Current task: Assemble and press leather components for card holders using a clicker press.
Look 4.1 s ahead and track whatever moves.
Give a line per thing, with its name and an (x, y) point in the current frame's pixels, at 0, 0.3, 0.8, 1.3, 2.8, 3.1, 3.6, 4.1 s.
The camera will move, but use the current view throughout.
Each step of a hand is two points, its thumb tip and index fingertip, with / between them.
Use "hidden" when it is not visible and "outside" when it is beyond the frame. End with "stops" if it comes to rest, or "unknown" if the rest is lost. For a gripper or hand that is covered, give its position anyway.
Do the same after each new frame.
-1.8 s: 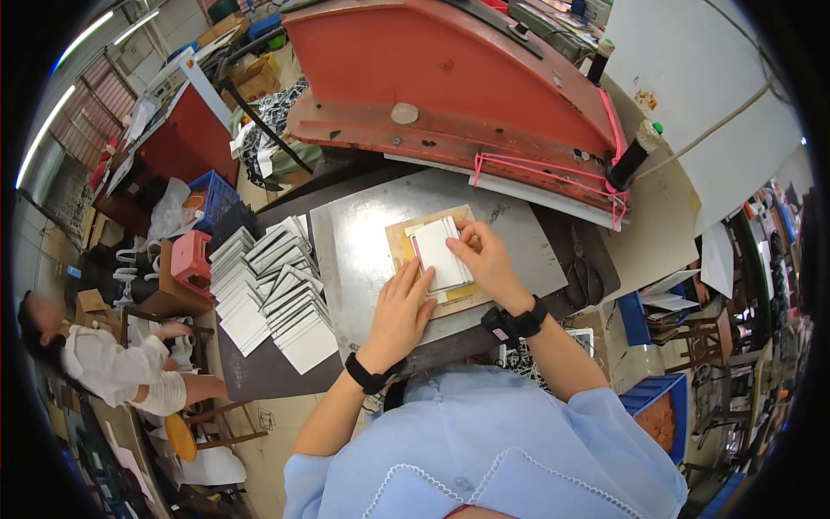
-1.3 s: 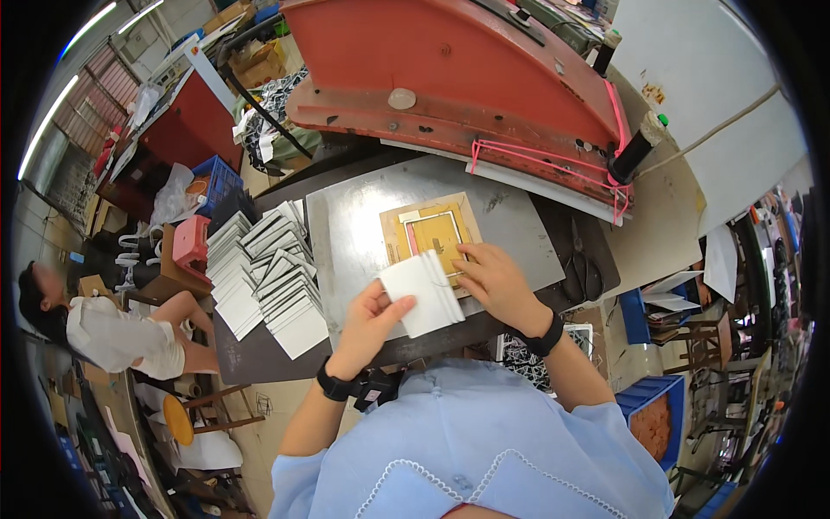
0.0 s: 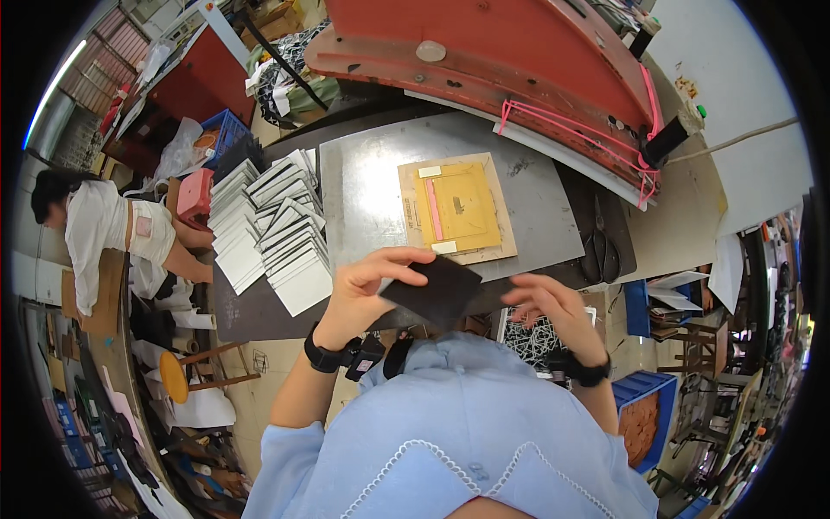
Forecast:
black and white leather card holder: (433, 289) (420, 286) (363, 285) (242, 320) stops
black and white leather card holder: (303, 288) (303, 288) (303, 288) (303, 288) (466, 204) (460, 210) stops
left hand: (414, 291)/(424, 280) (376, 276)/(389, 251) (337, 301)/(333, 279) (239, 340)/(225, 336) (418, 226)/(414, 200) (435, 230)/(433, 203) stops
right hand: (533, 291)/(515, 281) (456, 276)/(446, 265) (399, 273)/(389, 267) (408, 278)/(397, 271) (486, 207)/(481, 207) (478, 210)/(481, 187) stops

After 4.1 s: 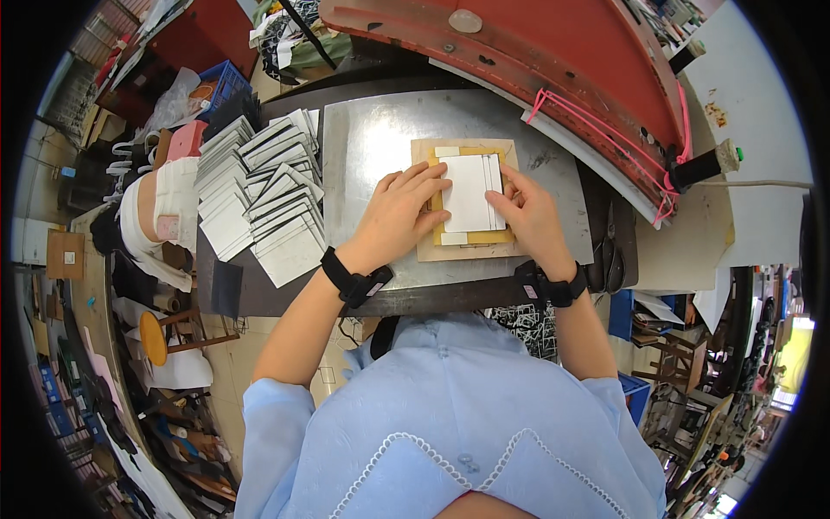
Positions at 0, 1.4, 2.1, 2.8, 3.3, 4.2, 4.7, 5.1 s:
left hand: (443, 217)/(445, 184) (460, 222)/(471, 174) (446, 225)/(457, 193) (450, 226)/(466, 195) (463, 220)/(467, 184) (333, 399)/(366, 396) (310, 389)/(340, 383) (333, 400)/(337, 379)
right hand: (490, 198)/(498, 168) (483, 206)/(486, 172) (479, 220)/(475, 181) (493, 231)/(489, 204) (505, 238)/(495, 211) (530, 225)/(506, 203) (538, 223)/(514, 203) (535, 217)/(514, 198)

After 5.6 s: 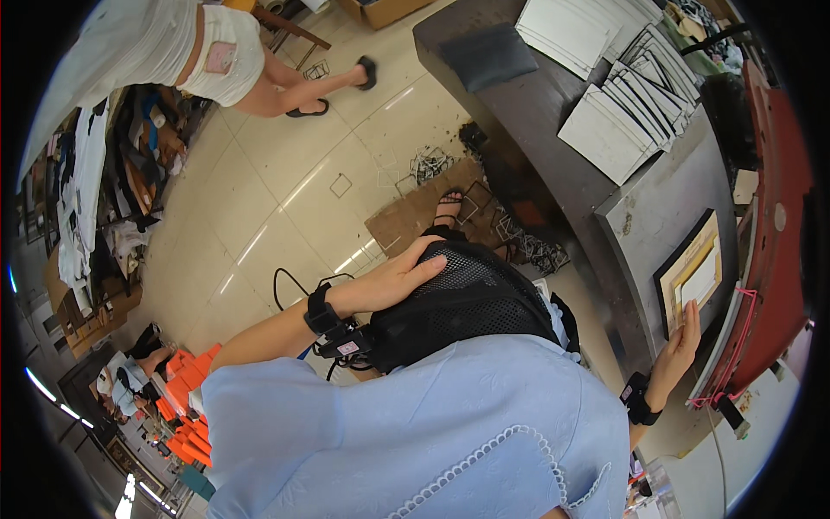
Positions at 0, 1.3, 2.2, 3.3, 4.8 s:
left hand: (442, 260)/(451, 248) (485, 317)/(506, 271) (485, 313)/(507, 268) (544, 92)/(579, 153) (673, 280)/(694, 266)

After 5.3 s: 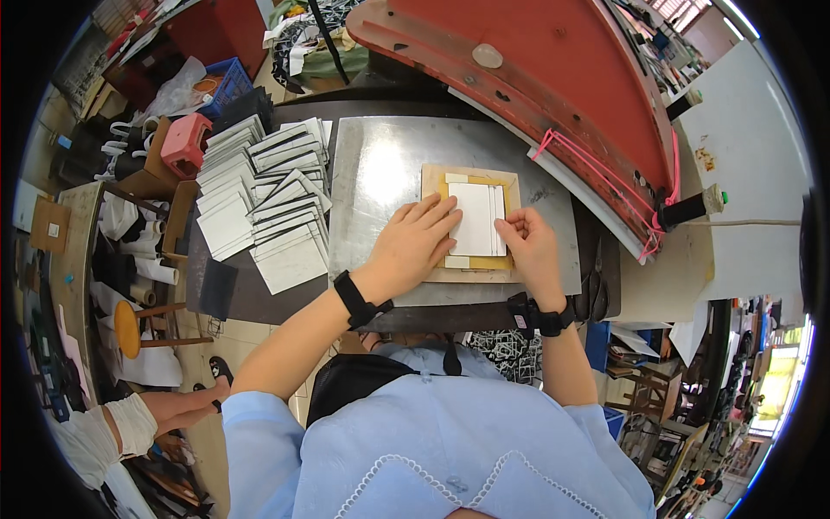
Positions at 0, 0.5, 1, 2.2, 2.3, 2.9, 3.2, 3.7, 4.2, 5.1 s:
right hand: (499, 223)/(505, 225) (500, 223)/(505, 224) (500, 225)/(506, 227) (489, 244)/(497, 211) (486, 244)/(492, 210) (470, 249)/(472, 212) (465, 248)/(467, 209) (465, 246)/(468, 208) (470, 249)/(480, 208) (473, 270)/(476, 241)

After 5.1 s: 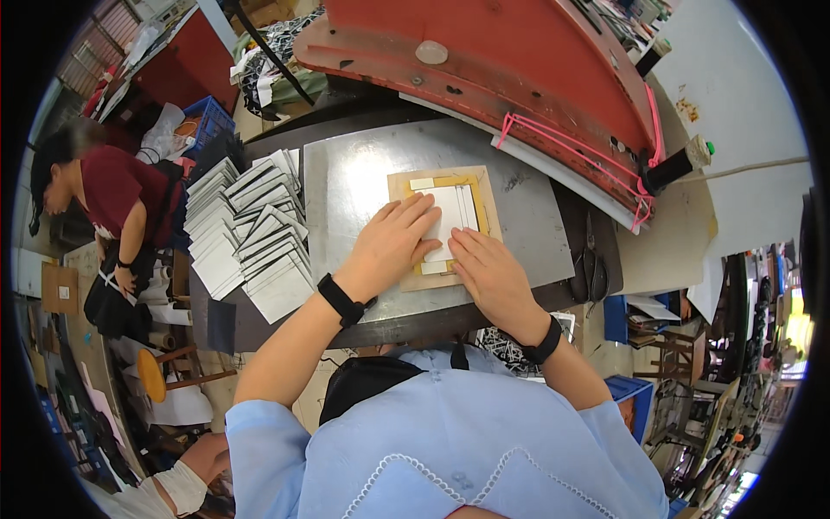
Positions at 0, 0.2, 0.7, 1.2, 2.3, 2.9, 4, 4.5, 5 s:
red clicker press swing head: (495, 67) (495, 67) (495, 67) (495, 67) (502, 125) (457, 165) (462, 156) (499, 120) (500, 65)
left hand: (433, 244)/(437, 212) (434, 245)/(436, 213) (425, 246)/(433, 214) (428, 234)/(431, 210) (521, 394)/(549, 319) (250, 393)/(335, 309) (364, 463)/(395, 307) (463, 331)/(476, 297) (429, 261)/(428, 234)
right hand: (456, 271)/(454, 241) (454, 255)/(453, 224) (452, 250)/(451, 221) (512, 215)/(530, 176) (650, 261)/(676, 217) (710, 200)/(674, 164) (711, 174)/(675, 152) (680, 277)/(638, 227) (601, 222)/(635, 197)

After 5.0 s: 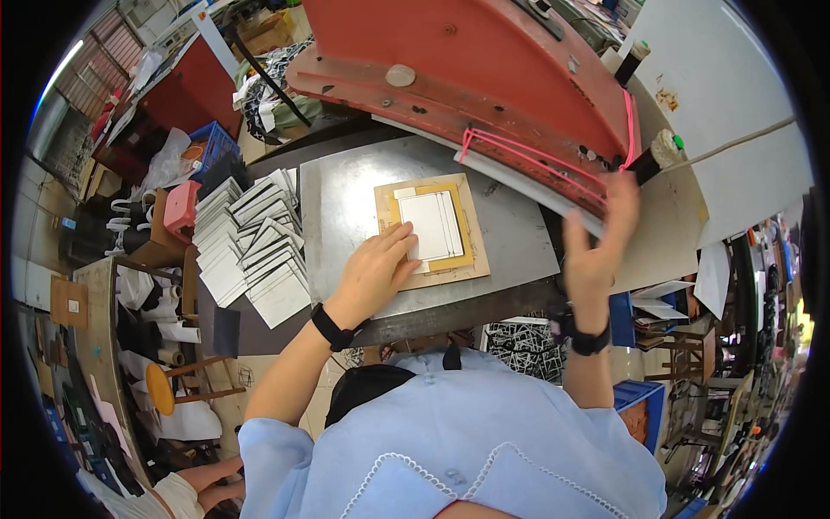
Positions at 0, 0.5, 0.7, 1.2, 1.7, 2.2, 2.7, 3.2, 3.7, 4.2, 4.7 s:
black and white leather card holder: (432, 226) (431, 224) (430, 223) (422, 258) (432, 262) (426, 262) (388, 309) (368, 305) (327, 317) (226, 328) (224, 329)
left hand: (415, 264)/(412, 239) (418, 263)/(414, 238) (417, 263)/(413, 237) (411, 265)/(404, 225) (420, 299)/(425, 252) (387, 258)/(396, 285) (376, 314)/(379, 302) (343, 315)/(342, 285) (307, 329)/(300, 301) (219, 345)/(199, 337) (277, 310)/(253, 284)
right hand: (573, 212)/(604, 184) (453, 227)/(467, 227) (449, 225)/(460, 229) (460, 274)/(467, 268) (563, 344)/(564, 340) (456, 323)/(454, 286) (421, 305)/(412, 296) (409, 295)/(399, 281) (372, 301)/(363, 287) outside outside

